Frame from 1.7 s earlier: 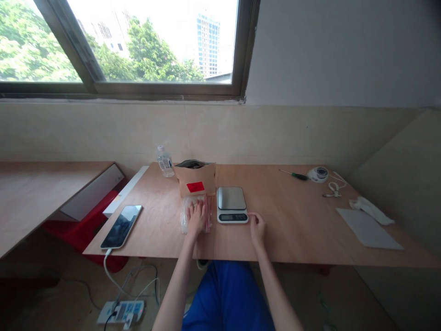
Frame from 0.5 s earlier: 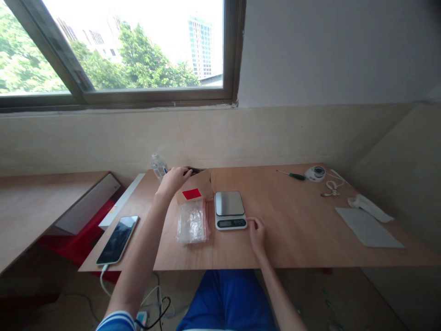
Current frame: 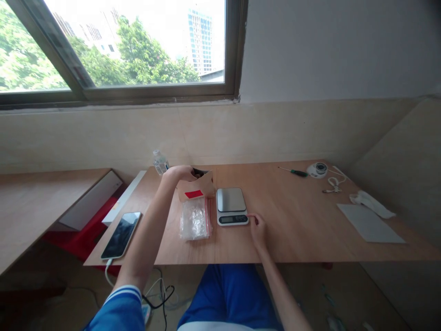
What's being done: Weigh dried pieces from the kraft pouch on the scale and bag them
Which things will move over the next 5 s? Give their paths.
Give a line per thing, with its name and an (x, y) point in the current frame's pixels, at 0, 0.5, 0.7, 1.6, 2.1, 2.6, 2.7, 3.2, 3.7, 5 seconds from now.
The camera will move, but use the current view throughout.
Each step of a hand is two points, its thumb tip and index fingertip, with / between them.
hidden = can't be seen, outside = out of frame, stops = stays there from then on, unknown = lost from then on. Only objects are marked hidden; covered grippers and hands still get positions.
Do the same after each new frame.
dark brown dried pieces: hidden (190, 170) (193, 159) (227, 198) stops

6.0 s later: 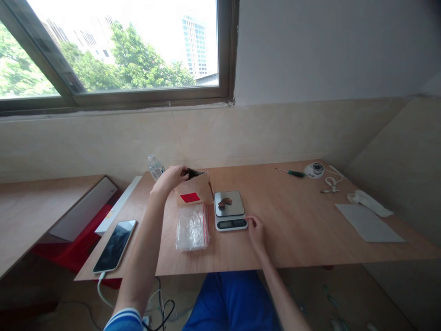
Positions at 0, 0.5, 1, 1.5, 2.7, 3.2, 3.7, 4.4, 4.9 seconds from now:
curved tan dried piece: hidden (188, 166) (236, 208) stops
pale dried piece: hidden hidden hidden hidden hidden hidden (190, 179) (188, 169) (220, 184)
small brown dried piece: hidden hidden hidden hidden hidden hidden hidden (182, 171) (203, 194)
left hand: (188, 175)/(189, 176) (191, 169)/(194, 163) (237, 215)/(242, 208) (227, 201)/(232, 196) unknown
right hand: (250, 219)/(245, 220) (250, 219)/(245, 220) (251, 219)/(245, 220) (250, 219)/(245, 220) (251, 218)/(247, 218) (251, 219)/(246, 219) (250, 219)/(246, 219) (250, 218)/(246, 219) (230, 212)/(226, 203)

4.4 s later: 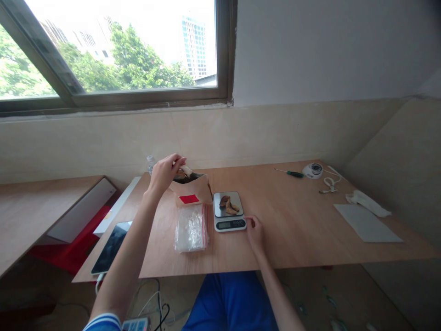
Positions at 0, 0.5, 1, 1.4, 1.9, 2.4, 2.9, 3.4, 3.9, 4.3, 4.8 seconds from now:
pale dried piece: (187, 170) (218, 185) (241, 195) (236, 200) stops
small brown dried piece: (181, 172) (201, 194) (218, 213) (218, 213) (218, 213) (221, 213) stops
left hand: (184, 159)/(183, 165) (229, 203)/(229, 209) (215, 203)/(221, 210) (220, 205)/(221, 210) (220, 210)/(218, 210) (221, 212)/(219, 210) (217, 208)/(220, 204) (215, 211)/(218, 207) (203, 228)/(202, 225) (198, 228)/(199, 231) (202, 230)/(202, 228)
right hand: (249, 218)/(245, 219) (228, 213)/(225, 204) (240, 194)/(239, 193) (246, 200)/(245, 194) (261, 219)/(257, 217) (261, 219)/(257, 217) (260, 219)/(256, 217) (260, 219)/(256, 218) (259, 219)/(255, 218) (260, 219)/(256, 218) (204, 227)/(204, 226)

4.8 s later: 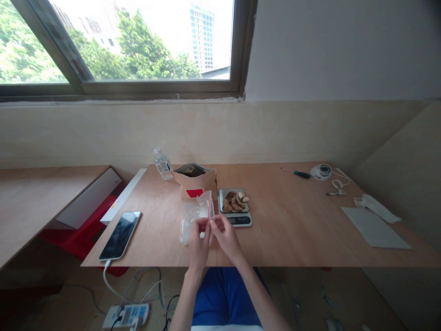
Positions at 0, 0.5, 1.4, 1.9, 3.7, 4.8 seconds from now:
clear zip bag with red seal: (201, 211) (187, 220) (208, 213) (215, 210) (216, 213) (218, 213)
left hand: (209, 224)/(208, 222) (174, 223)/(171, 219) (202, 212)/(208, 209) (212, 210)/(216, 208) (206, 211)/(213, 213) (208, 210)/(213, 210)
right hand: (211, 221)/(210, 220) (200, 235)/(196, 224) (235, 207)/(234, 196) (235, 201)/(233, 196) (227, 203)/(226, 196) (224, 200)/(220, 196)

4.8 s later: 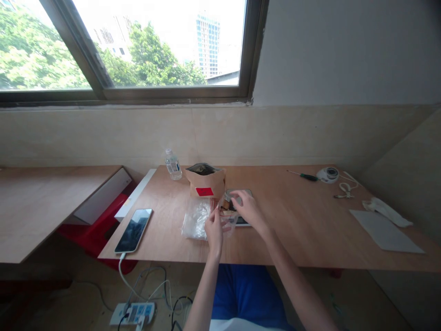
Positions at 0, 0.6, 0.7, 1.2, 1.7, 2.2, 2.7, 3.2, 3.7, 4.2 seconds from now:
pale dried piece: hidden hidden hidden hidden hidden hidden (245, 214) (246, 218) (249, 221) (248, 225)
clear zip bag with red seal: (228, 211) (234, 204) (234, 204) (237, 219) (238, 223) (244, 220) (242, 217) (245, 219) (246, 225) (245, 227)
left hand: (219, 208)/(223, 208) (224, 213)/(225, 202) (225, 213)/(225, 203) (225, 212)/(229, 207) (221, 211)/(229, 211) (230, 216)/(236, 214) (219, 207)/(224, 208) (223, 209)/(228, 211) (228, 214)/(230, 216) (228, 216)/(230, 216)
right hand: (234, 198)/(230, 194) (236, 213)/(239, 194) (240, 213)/(241, 195) (249, 224)/(240, 203) (254, 228)/(244, 223) (260, 223)/(246, 210) (265, 206)/(262, 206) (267, 210)/(263, 210) (267, 217)/(263, 217) (265, 218)/(262, 218)

